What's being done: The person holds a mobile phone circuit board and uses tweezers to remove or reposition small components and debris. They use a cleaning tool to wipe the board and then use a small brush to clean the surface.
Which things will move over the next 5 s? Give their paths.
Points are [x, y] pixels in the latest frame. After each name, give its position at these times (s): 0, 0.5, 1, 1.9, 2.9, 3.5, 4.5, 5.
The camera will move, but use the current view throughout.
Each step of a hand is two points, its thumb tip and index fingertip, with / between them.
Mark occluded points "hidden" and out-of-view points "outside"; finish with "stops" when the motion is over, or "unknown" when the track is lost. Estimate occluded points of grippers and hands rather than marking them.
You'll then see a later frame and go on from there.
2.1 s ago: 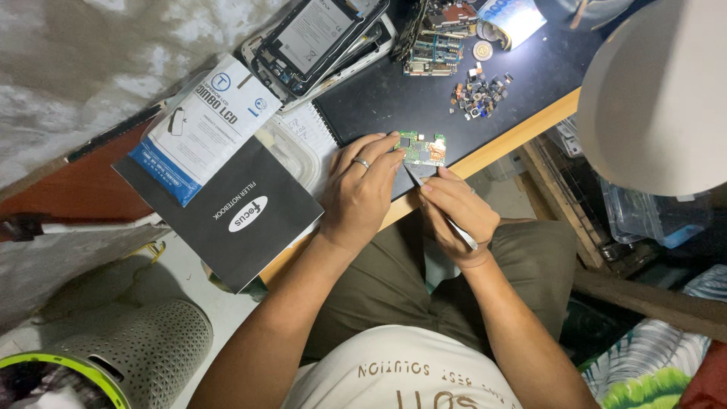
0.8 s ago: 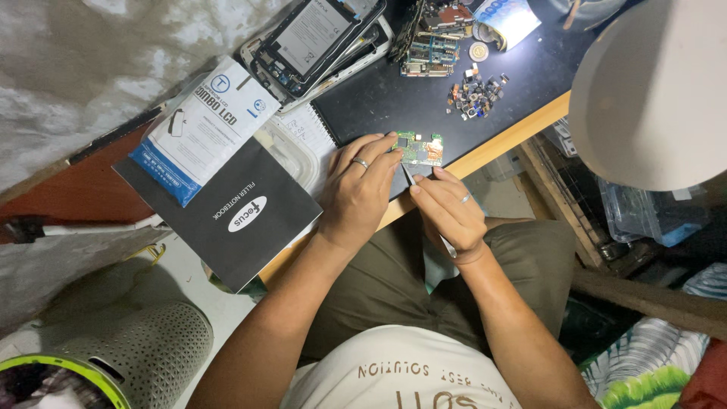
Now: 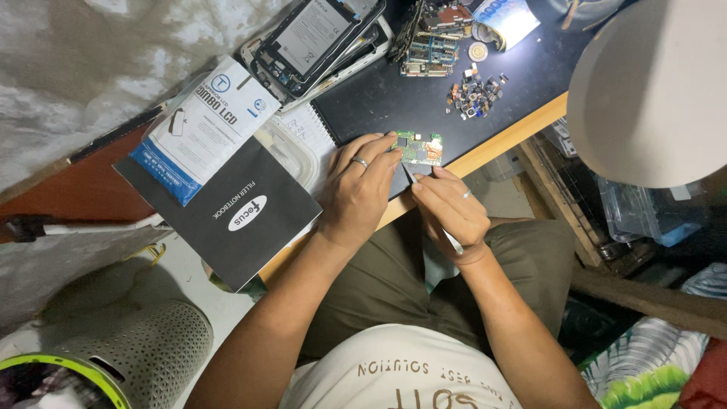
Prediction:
green phone circuit board: [418, 148] [418, 147] [418, 147] [418, 146] hidden [425, 153] [429, 165] [419, 164]
metal tweezers: [431, 207] [453, 188] [458, 179] [462, 162] [382, 122] [363, 123] stops
left hand: [397, 163]/[397, 151] [397, 161]/[398, 151] [397, 162]/[397, 154] [396, 163]/[396, 154] [397, 164]/[394, 152] [403, 171]/[402, 153] [404, 179]/[404, 171] [396, 178]/[397, 170]
right hand: [417, 189]/[416, 183] [433, 178]/[431, 167] [438, 168]/[432, 163] [443, 156]/[436, 154] [404, 136]/[407, 118] [406, 204]/[424, 197] outside outside

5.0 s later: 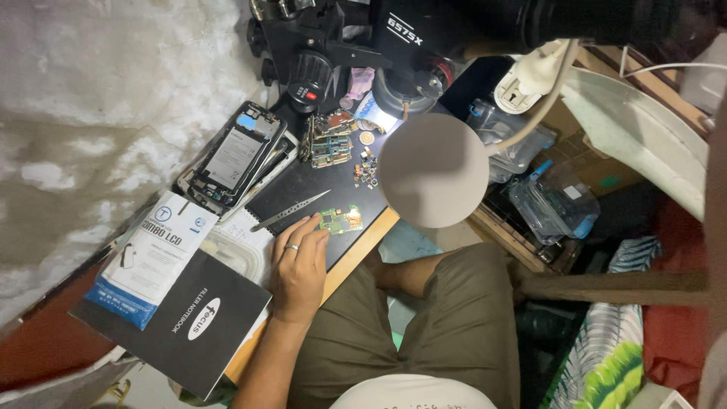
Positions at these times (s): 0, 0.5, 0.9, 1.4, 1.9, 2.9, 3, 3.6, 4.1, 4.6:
small clear bottle with black nozzle: hidden hidden [361, 251] [368, 265] [359, 244] stops

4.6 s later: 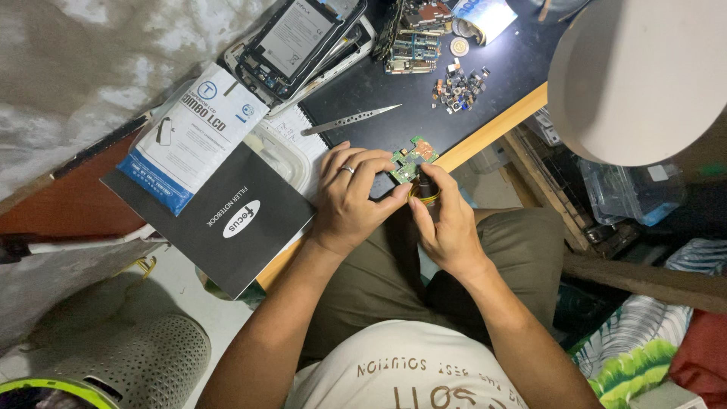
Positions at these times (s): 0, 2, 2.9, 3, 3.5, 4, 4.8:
green phone circuit board: [412, 159] [420, 158] [429, 154] [429, 155] [417, 160] [395, 165] [399, 162]
metal tweezers: [350, 118] [350, 118] [350, 118] [350, 118] [350, 118] [359, 115] [390, 125]
left hand: [405, 185]/[388, 168] [408, 179]/[401, 165] [415, 177]/[409, 163] [415, 177]/[408, 164] [405, 184]/[394, 178] [405, 179]/[389, 174] [400, 178]/[387, 177]
right hand: [413, 201]/[428, 165] outside outside outside [556, 127]/[578, 111] [379, 129]/[372, 115] [409, 134]/[415, 127]

